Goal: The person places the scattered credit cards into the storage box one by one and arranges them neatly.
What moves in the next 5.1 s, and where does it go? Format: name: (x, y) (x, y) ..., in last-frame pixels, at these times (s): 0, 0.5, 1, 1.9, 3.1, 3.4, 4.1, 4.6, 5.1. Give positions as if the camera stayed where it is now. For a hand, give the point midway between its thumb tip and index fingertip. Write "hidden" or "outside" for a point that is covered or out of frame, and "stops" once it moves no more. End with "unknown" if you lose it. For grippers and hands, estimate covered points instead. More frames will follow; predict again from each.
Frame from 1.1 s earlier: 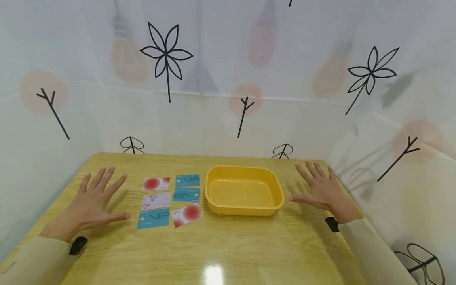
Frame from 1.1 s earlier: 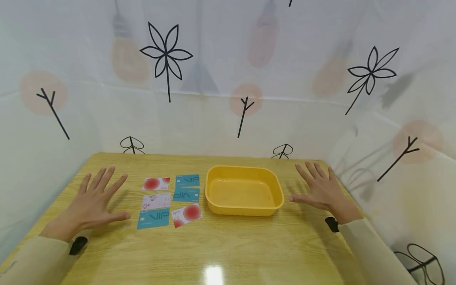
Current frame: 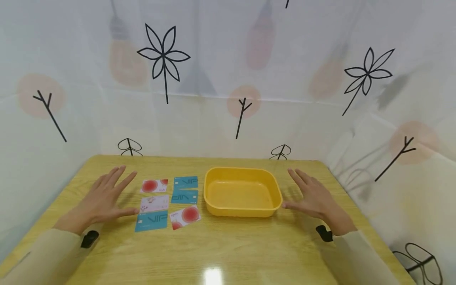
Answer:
left hand: (142, 193) (154, 185) (157, 184) (164, 186) stops
right hand: (293, 188) (284, 193) (279, 195) stops

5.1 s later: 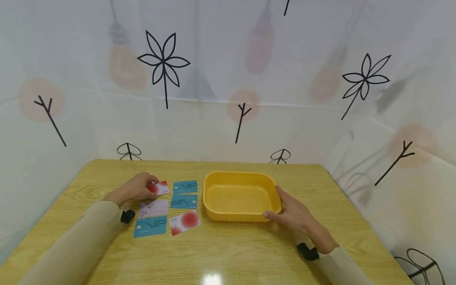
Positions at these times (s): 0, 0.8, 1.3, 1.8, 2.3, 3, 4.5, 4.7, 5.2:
white card with red circle: (157, 188) (164, 185) (179, 183) (191, 181) (211, 181) (230, 182) (251, 193) stops
left hand: (164, 190) (172, 187) (187, 186) (200, 183) (220, 183) (239, 184) (259, 195) (259, 197) (257, 200)

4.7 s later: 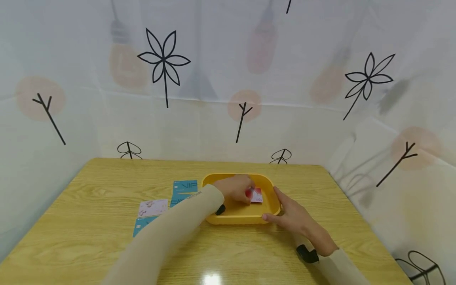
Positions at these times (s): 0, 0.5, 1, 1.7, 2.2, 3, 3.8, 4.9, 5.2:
left hand: (259, 197) (257, 200) (257, 199) (257, 200) (257, 191) (238, 191) (215, 188) (192, 185) (192, 185)

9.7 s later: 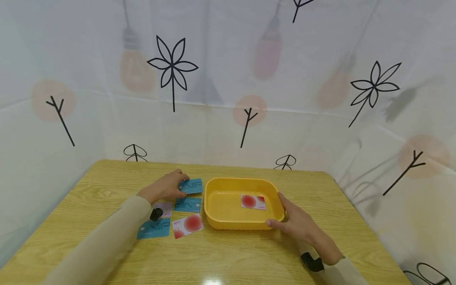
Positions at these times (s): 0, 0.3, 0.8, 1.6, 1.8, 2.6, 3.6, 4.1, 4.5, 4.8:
teal VIP card: (190, 186) (190, 186) (191, 186) (191, 179) (194, 178) (215, 186) (229, 193) (231, 195) stops
left hand: (194, 188) (195, 188) (195, 188) (195, 181) (199, 181) (219, 187) (233, 195) (235, 197) stops

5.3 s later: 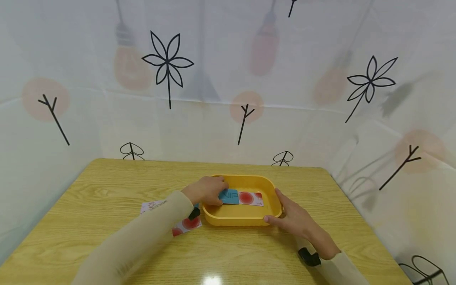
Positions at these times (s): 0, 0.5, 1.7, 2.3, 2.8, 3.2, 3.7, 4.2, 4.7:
left hand: (231, 198) (229, 198) (231, 197) (228, 194) (219, 197) (206, 201) (186, 204) (170, 203) (163, 205)

